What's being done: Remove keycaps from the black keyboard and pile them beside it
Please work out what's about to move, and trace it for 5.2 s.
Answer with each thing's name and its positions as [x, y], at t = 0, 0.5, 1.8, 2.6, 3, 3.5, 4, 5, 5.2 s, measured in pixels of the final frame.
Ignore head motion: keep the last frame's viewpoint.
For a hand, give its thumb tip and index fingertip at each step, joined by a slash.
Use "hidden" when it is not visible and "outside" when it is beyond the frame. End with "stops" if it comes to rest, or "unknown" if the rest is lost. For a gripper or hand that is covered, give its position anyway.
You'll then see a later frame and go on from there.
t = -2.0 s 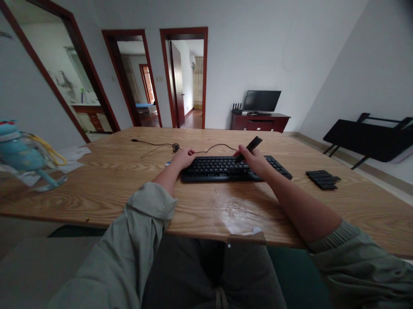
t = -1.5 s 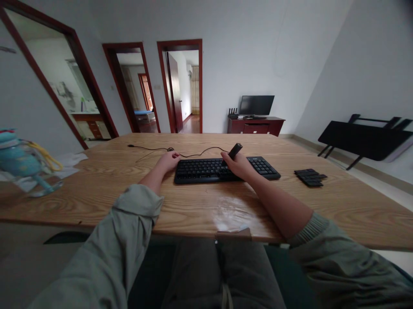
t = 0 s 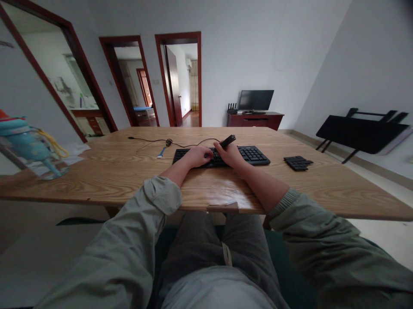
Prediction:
black keycap puller: [226, 142] [226, 142] [221, 136] [210, 136] [208, 137] [238, 129] [211, 154] [207, 153] [208, 151]
left hand: [210, 158]/[214, 158] [210, 159]/[215, 159] [191, 143]/[190, 145] [193, 145]/[193, 147] [193, 146]/[193, 148] stops
right hand: [215, 144]/[217, 151] [215, 145]/[218, 153] [213, 140]/[214, 144] [205, 141]/[208, 147] [203, 142]/[206, 148] [225, 130]/[227, 137] [208, 157]/[216, 158] stops

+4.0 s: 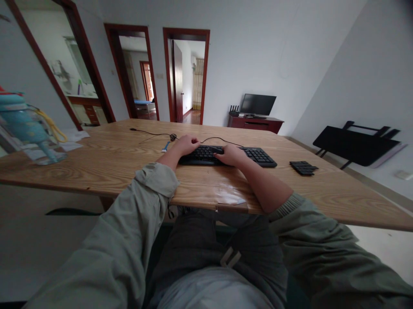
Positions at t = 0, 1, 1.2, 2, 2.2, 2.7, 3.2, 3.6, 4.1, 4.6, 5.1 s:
black keycap puller: [218, 152] [214, 150] [215, 149] [218, 147] [219, 147] [213, 156] [210, 157] [212, 159] [210, 164] [221, 144] [269, 130]

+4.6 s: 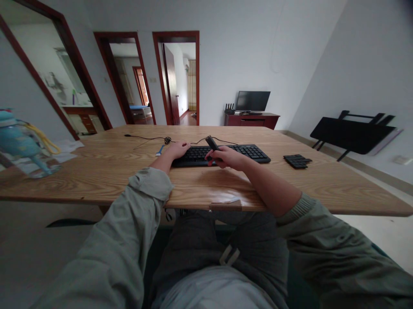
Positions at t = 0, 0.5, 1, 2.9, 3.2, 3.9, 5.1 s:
black keycap puller: [212, 144] [259, 126] [323, 154] [293, 117] [224, 132] [227, 138] [228, 138]
left hand: [190, 145]/[190, 148] [191, 146]/[190, 149] [192, 146]/[190, 149] [193, 146]/[191, 149] [197, 145]/[195, 145] [209, 151]/[209, 148] [207, 150]/[208, 150]
right hand: [209, 155]/[205, 159] [253, 137]/[247, 138] [316, 163]/[319, 169] [282, 124]/[281, 127] [212, 134]/[218, 142] [215, 139]/[217, 144] [216, 140]/[220, 146]

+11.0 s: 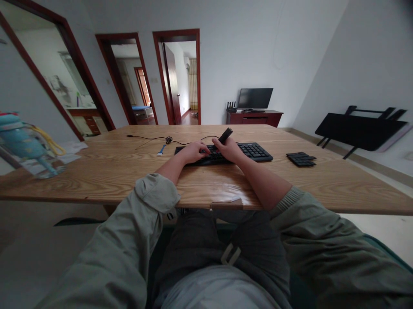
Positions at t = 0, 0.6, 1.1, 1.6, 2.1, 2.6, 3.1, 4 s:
black keycap puller: [225, 136] [219, 142] [221, 136] [217, 133] [211, 133] [197, 141] [230, 128] [213, 162]
left hand: [207, 155]/[210, 155] [208, 158]/[211, 158] [209, 157]/[211, 157] [205, 153]/[203, 154] [192, 143]/[191, 148] stops
right hand: [212, 140]/[217, 147] [209, 148]/[212, 150] [211, 139]/[212, 144] [207, 137]/[210, 141] [204, 138]/[206, 145] [193, 145]/[197, 151] [221, 127]/[221, 135] [219, 171]/[220, 171]

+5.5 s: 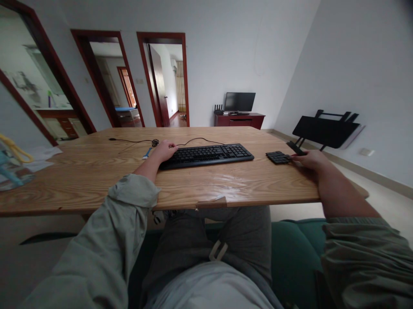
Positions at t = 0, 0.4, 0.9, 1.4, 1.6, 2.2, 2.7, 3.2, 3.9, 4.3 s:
black keycap puller: [296, 149] [294, 149] [291, 149] [272, 126] [261, 112] [208, 143] [208, 144] [208, 143] [206, 144] [204, 146]
left hand: [178, 148]/[176, 150] [178, 148]/[176, 150] [178, 148]/[177, 151] [181, 148]/[180, 150] [182, 145]/[181, 148] [183, 151]/[182, 152] [189, 158]/[191, 158] [189, 158]/[192, 157] [190, 159]/[192, 159] [189, 161]/[191, 161]

